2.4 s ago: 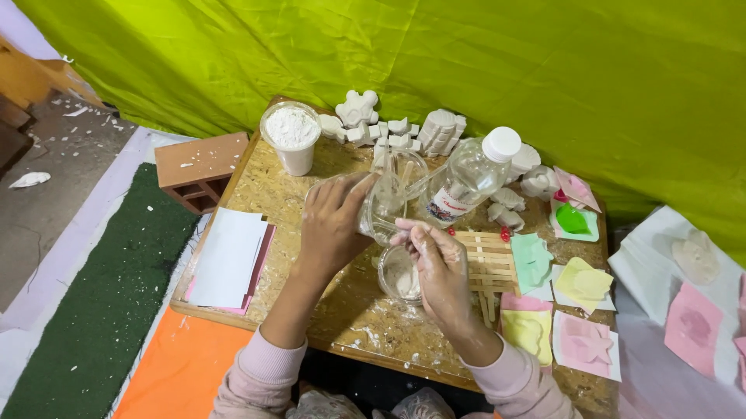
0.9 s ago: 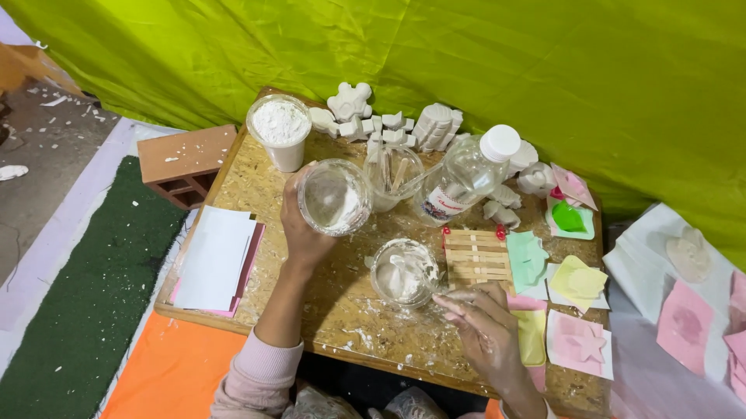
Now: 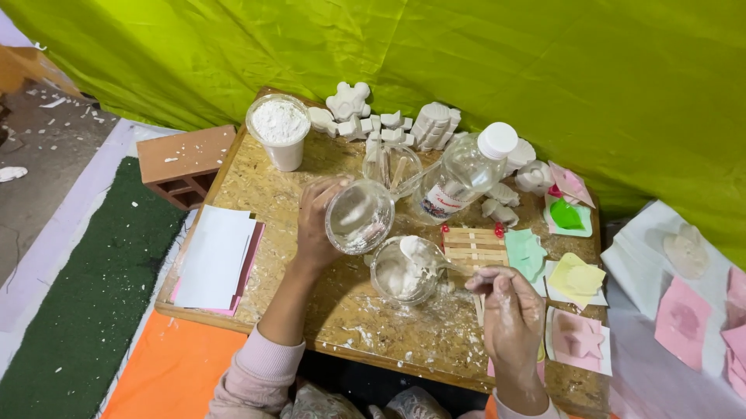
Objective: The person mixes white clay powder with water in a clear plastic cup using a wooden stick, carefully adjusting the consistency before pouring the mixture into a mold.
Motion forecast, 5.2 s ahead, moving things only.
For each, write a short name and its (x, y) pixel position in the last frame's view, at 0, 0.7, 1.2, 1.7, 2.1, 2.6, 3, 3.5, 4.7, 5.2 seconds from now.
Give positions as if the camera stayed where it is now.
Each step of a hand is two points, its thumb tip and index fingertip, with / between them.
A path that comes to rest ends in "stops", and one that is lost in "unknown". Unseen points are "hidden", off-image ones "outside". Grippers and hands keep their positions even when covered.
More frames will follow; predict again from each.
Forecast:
clear plastic cup partly filled with white powder: (354, 216) (358, 229) (359, 231) (359, 229) (359, 220) (359, 206) (359, 205) (355, 218) (310, 191) (313, 188)
clear plastic spoon: (449, 265) hidden hidden hidden hidden (381, 223) (390, 212) (396, 212) (431, 278) (439, 275)
left hand: (378, 221)/(344, 182) (372, 225)/(352, 199) (372, 222)/(356, 199) (370, 220)/(351, 198) (376, 222)/(352, 186) (368, 234)/(362, 170) (374, 231)/(347, 171) (375, 235)/(351, 179) (347, 208)/(295, 158) (345, 206)/(299, 156)
right hand: (498, 281)/(480, 272) (379, 254)/(373, 247) (382, 257)/(380, 251) (376, 267)/(376, 257) (375, 264)/(368, 258) (405, 229)/(381, 225) (426, 217)/(405, 206) (433, 216)/(411, 205) (461, 299)/(442, 285) (469, 290)/(459, 280)

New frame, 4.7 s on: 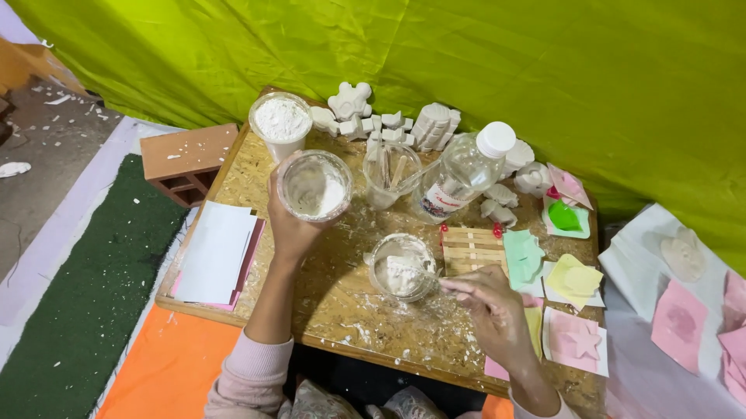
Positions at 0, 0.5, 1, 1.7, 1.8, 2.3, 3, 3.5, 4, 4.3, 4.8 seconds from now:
clear plastic cup partly filled with white powder: (314, 189) (317, 186) (321, 179) (324, 167) (327, 167) stops
clear plastic spoon: (431, 278) (439, 275) (412, 191) (415, 180) stops
clear plastic water bottle: (462, 176) (462, 176) (462, 176) (462, 176) (462, 176) (462, 176) (534, 214) (559, 311) (554, 331) (541, 328) (515, 317)
white bottle cap: (497, 139) (497, 139) (497, 139) (497, 139) (497, 139) (497, 139) (567, 166) (539, 258) (548, 290) (524, 284) (500, 278)
left hand: (349, 206)/(299, 156) (348, 205)/(303, 154) (350, 196)/(303, 149) (351, 184)/(301, 146) (351, 184)/(303, 147) (351, 179)/(306, 150) (374, 237)/(368, 212) (500, 243)/(520, 219) (514, 282)/(524, 235) (502, 291)/(499, 239) (476, 271)/(480, 236)
right hand: (462, 298)/(443, 284) (469, 289)/(459, 279) (447, 190)/(426, 196) (393, 130)/(387, 98) (422, 130)/(420, 97) (460, 196)/(520, 164) (482, 201)/(549, 170) (479, 294)/(520, 234) (479, 314)/(521, 246) stops

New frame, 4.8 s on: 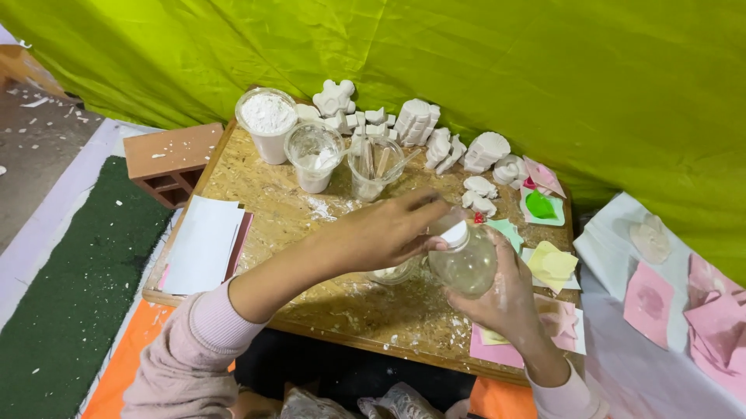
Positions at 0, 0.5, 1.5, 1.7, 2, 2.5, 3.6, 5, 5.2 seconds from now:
clear plastic water bottle: (464, 262) (439, 261) (426, 256) (427, 258) (424, 261) (428, 264) (432, 213) (429, 161) (399, 145)
white bottle cap: (453, 233) (355, 190) (305, 195) (305, 195) (306, 196) (309, 198) (441, 189) (465, 126) (450, 123)
left hand: (442, 244)/(446, 214) (341, 191)/(368, 182) (291, 201)/(322, 184) (290, 200)/(323, 184) (291, 201)/(323, 185) (292, 202)/(324, 186) (433, 200)/(429, 181) (460, 136)/(477, 97) (392, 114)/(398, 89)
right hand: (448, 291)/(483, 227) (447, 309)/(462, 234) (448, 309)/(461, 243) (451, 315)/(461, 241) (449, 312)/(460, 243) (451, 315)/(464, 248) (424, 252)/(462, 192) (420, 180)/(482, 125) (434, 145)/(439, 138)

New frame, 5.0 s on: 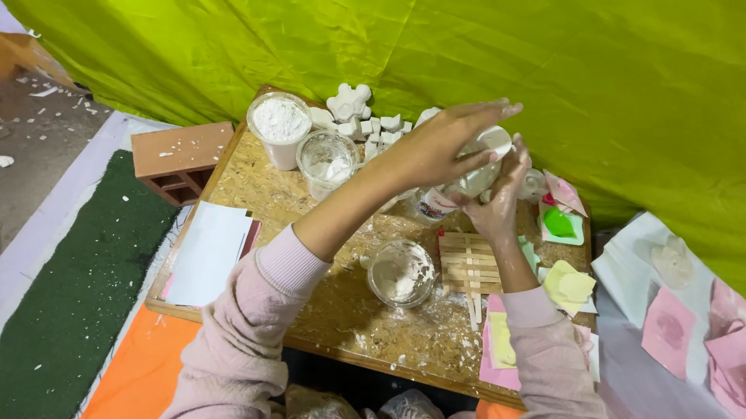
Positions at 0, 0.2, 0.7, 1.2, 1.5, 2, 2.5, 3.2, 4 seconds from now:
clear plastic mixing cup with clay residue: (401, 274) (401, 274) (401, 274) (389, 269) (381, 266) (378, 259) (379, 258) (379, 266) (374, 264)
clear plastic water bottle: (460, 183) (441, 172) stops
wooden stirring stick: hidden hidden hidden hidden hidden hidden hidden (376, 169) (390, 266)
left hand: (492, 154)/(512, 113) (422, 131)/(430, 105) (378, 315)/(354, 237) (377, 303)/(371, 247) (375, 297)/(369, 244) (367, 288)/(362, 241) (364, 287)/(360, 241) (369, 293)/(368, 246) (374, 287)/(370, 236)
right hand: (444, 196)/(511, 140) (463, 162)/(468, 155) (372, 157)/(377, 158) (375, 162)/(384, 137) (365, 165)/(368, 150) (372, 161)/(378, 152) (378, 152)/(381, 150) (387, 156)/(379, 142) (405, 271)/(401, 266)

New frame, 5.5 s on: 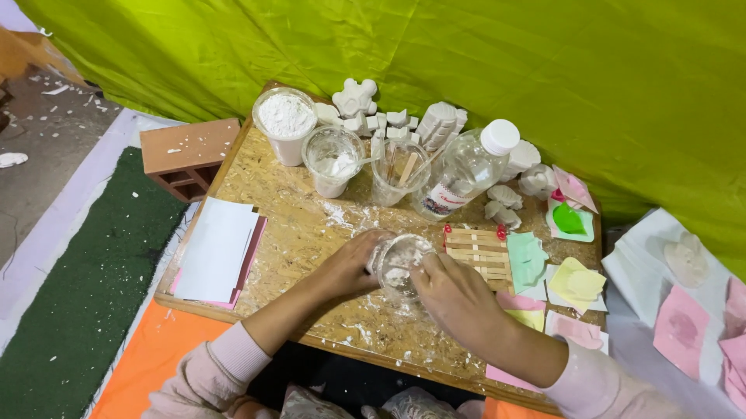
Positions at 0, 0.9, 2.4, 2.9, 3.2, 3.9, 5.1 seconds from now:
clear plastic mixing cup with clay residue: (403, 267) (401, 273) (410, 275) (414, 260) (414, 261) (418, 257) (409, 258)
wooden stirring stick: (410, 267) (400, 254) (412, 262) (418, 271) (424, 264) (422, 276) (410, 253)
left hand: (392, 281)/(395, 234) (391, 285)/(395, 243) (395, 286)/(398, 244) (398, 272)/(404, 232) (395, 266)/(401, 233) (389, 262)/(401, 231) (386, 264)/(399, 231)
right hand: (434, 290)/(425, 268) (423, 267)/(416, 268) (431, 273)/(424, 272) (429, 281)/(440, 291) (441, 280)/(439, 284) (440, 292)/(442, 295) (426, 269)/(427, 272)

